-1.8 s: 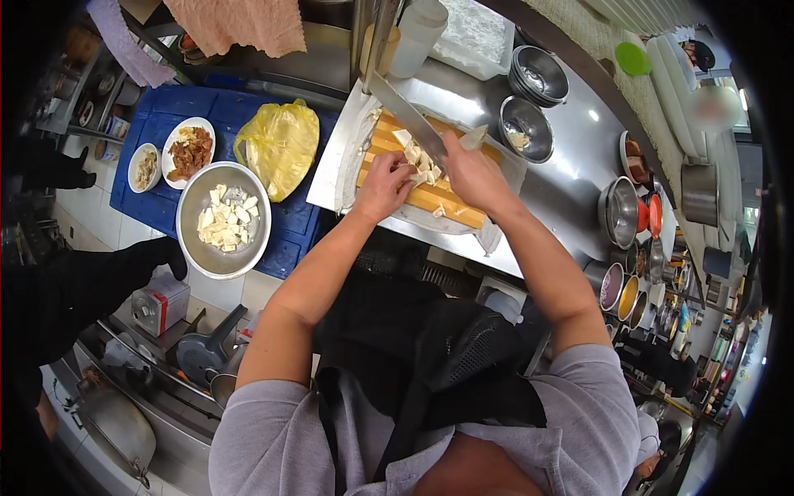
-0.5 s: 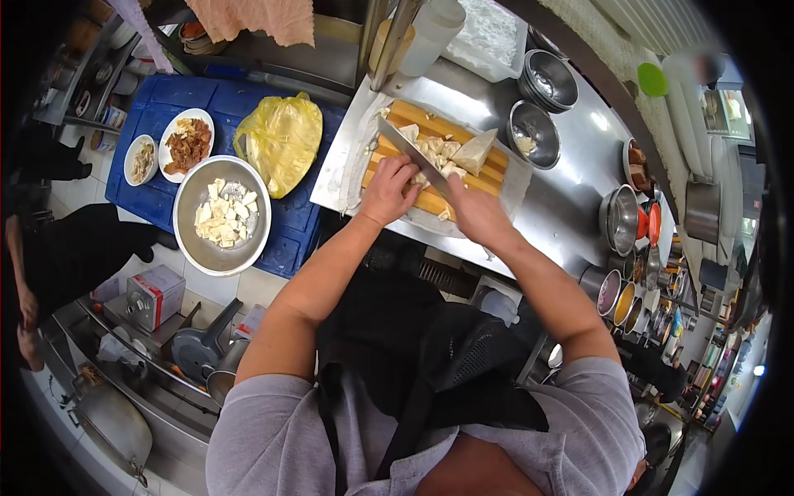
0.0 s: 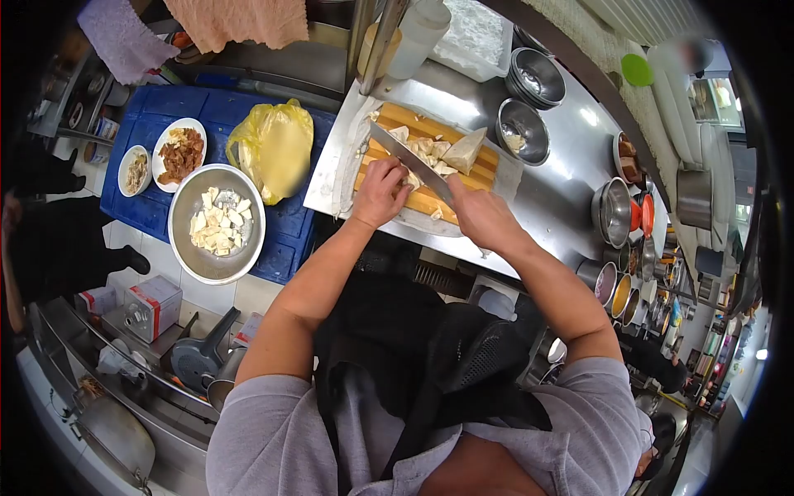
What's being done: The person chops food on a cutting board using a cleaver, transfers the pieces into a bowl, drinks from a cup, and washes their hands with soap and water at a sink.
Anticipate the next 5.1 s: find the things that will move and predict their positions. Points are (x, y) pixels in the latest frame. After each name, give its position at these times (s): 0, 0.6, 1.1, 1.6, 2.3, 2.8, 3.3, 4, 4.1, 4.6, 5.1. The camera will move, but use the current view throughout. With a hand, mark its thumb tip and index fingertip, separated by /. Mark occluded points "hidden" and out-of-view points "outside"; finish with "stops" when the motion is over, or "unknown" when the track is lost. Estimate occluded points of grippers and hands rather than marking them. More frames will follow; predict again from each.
steel cleaver: (417, 167) (395, 129) (432, 183) (418, 171) (460, 164) (481, 252) (456, 231) (435, 228) (437, 228) (446, 237) (255, 258)
heap of chopped pale vegetable pieces: (424, 155) (406, 164) (425, 155) (426, 156) (405, 155) (411, 162) (413, 160) (408, 147) (408, 148) (423, 161) (227, 202)
left hand: (407, 187)/(406, 172) (407, 186)/(408, 170) (406, 187)/(405, 172) (406, 185)/(405, 172) (400, 175)/(402, 163) (407, 118)/(403, 105) (442, 188)/(431, 155) (443, 179)/(430, 156) (438, 180)/(428, 160) (443, 188)/(427, 172) (209, 224)/(190, 228)
right hand: (464, 204)/(459, 188) (421, 168)/(430, 157) (466, 220)/(471, 208) (448, 208)/(453, 197) (476, 206)/(477, 188) (476, 284)/(478, 279) (447, 264)/(449, 259) (427, 249)/(428, 242) (429, 251)/(430, 242) (440, 262)/(442, 251) (277, 272)/(280, 253)

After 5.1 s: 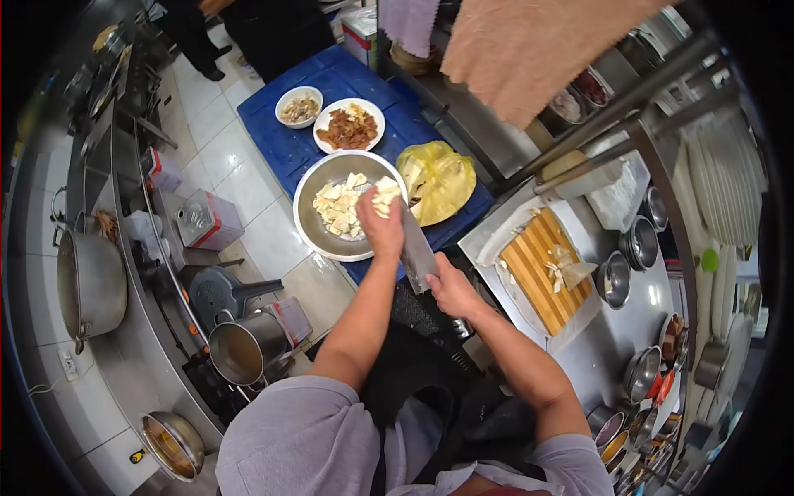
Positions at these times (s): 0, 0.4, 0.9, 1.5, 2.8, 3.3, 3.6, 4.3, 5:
steel cleaver: (417, 253) (498, 273) (572, 330) (554, 373) (537, 314) (432, 248) (441, 256) (541, 373) (560, 389)
heap of chopped pale vegetable pieces: (386, 195) (358, 201) (358, 201) hidden hidden hidden hidden hidden hidden
small handful of chopped vegetable pieces: (557, 269) (557, 269) (557, 269) (555, 284) (558, 280) (415, 203) (333, 190) hidden hidden
left hand: (395, 200)/(375, 190) (344, 180)/(339, 175) (481, 211)/(491, 199) (558, 293)/(570, 273) (558, 291)/(561, 283) (422, 201)/(417, 193) (342, 183)/(340, 184) (505, 276)/(510, 264) (473, 245)/(472, 238)
right hand: (431, 275)/(438, 263) (506, 313)/(510, 306) (559, 365)/(566, 360) (539, 397)/(541, 392) (517, 327)/(521, 323) (437, 273)/(442, 267) (457, 292)/(460, 284) (523, 400)/(527, 396) (544, 415)/(547, 410)

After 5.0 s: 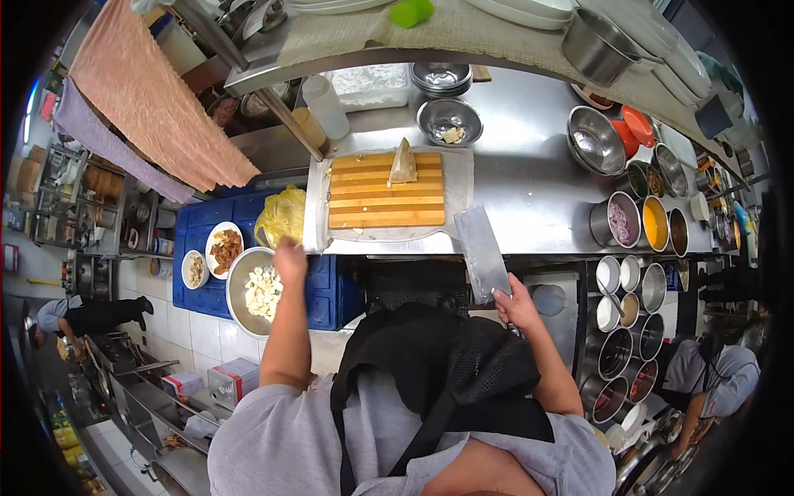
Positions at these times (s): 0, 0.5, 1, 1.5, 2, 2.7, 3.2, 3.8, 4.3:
steel cleaver: (484, 257) (467, 226) (446, 225) (433, 209) (396, 189) (370, 183) (410, 223) (460, 249) (458, 249)
pale vegetable wedge: (403, 164) (403, 164) (416, 157) (369, 175) (359, 187) (353, 187) (352, 191) (343, 182) (346, 185)
thin pale vegetable trimming: hidden hidden hidden hidden hidden hidden (374, 175) (387, 167) (445, 126)
left hand: (296, 247)/(293, 243) (333, 193)/(323, 182) (419, 157)/(406, 150) (374, 175)/(364, 155) (362, 200)/(348, 177) (358, 201)/(347, 179) (356, 201)/(343, 182) (378, 173)/(377, 149) (423, 111)/(408, 90)
right hand: (494, 292)/(495, 283) (482, 260)/(481, 250) (458, 257)/(460, 250) (450, 240)/(452, 233) (421, 215)/(427, 206) (393, 209)/(398, 200) (441, 247)/(445, 237) (474, 279)/(476, 270) (474, 280)/(481, 276)

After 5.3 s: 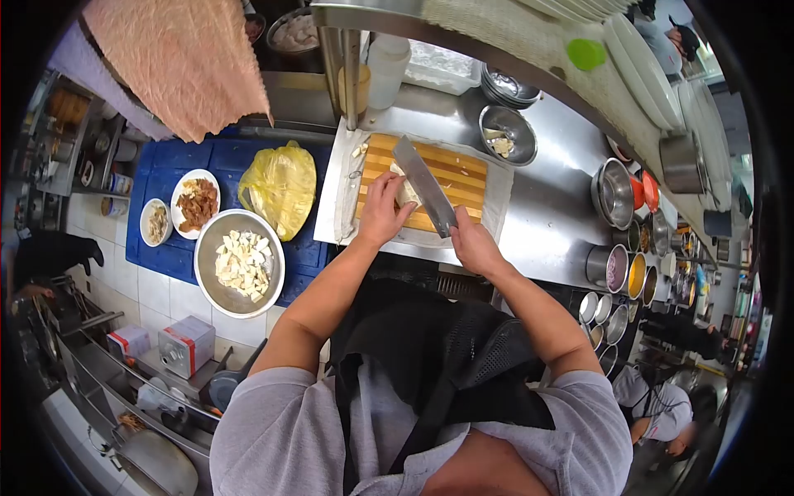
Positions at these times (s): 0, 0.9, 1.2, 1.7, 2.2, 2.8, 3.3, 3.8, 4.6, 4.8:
steel cleaver: (427, 190) (404, 165) (430, 212) (487, 253) (484, 233) (450, 206) (432, 180) (447, 175) (417, 156) (431, 152)
pale vegetable wedge: (403, 187) (399, 184) (403, 187) (413, 192) (425, 191) (424, 190) (424, 190) (431, 197) stops
left hand: (412, 204)/(402, 177) (411, 204)/(398, 176) (412, 203)/(399, 176) (395, 199)/(408, 174) (428, 207)/(420, 179) (424, 199)/(422, 180) (424, 197)/(424, 180) (431, 204)/(429, 188) stops
right hand: (453, 230)/(459, 220) (426, 203)/(431, 189) (454, 246)/(460, 235) (507, 288)/(513, 280) (504, 270)/(510, 262) (476, 247)/(481, 239) (460, 223)/(460, 210) (475, 207)/(479, 195) (442, 184)/(445, 173) (463, 185)/(465, 176)

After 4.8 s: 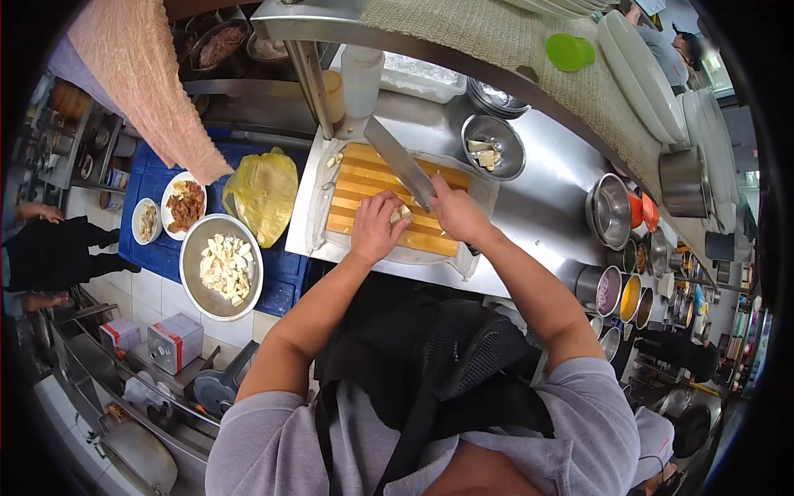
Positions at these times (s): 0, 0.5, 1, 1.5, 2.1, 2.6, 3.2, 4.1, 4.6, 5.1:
steel cleaver: (402, 165) (420, 210) (380, 165) (406, 196) (390, 171) (410, 204) (375, 160) (394, 191) (394, 191) (404, 203)
right hand: (435, 201)/(438, 191) (468, 251)/(462, 234) (412, 204)/(415, 192) (452, 232)/(447, 218) (425, 203)/(427, 191) (453, 243)/(452, 231) (408, 195)/(410, 183) (432, 226)/(429, 214) (433, 219)/(434, 204) (444, 238)/(445, 227)

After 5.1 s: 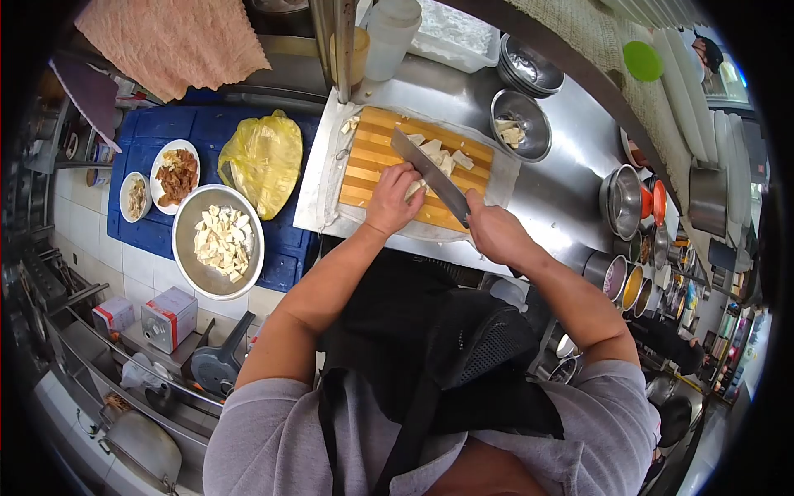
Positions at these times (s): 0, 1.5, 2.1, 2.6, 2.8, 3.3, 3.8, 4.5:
steel cleaver: (434, 180) (386, 141) (390, 152) (420, 187) (409, 177) (416, 171) (394, 158) (429, 195)
left hand: (419, 191)/(418, 178) (408, 199)/(411, 190) stops
right hand: (476, 222)/(477, 210) (426, 180)/(429, 168) (431, 198)/(430, 186) (467, 232)/(465, 219) (447, 222)/(446, 209) (460, 215)/(461, 203) (434, 208)/(434, 198) (470, 243)/(472, 230)

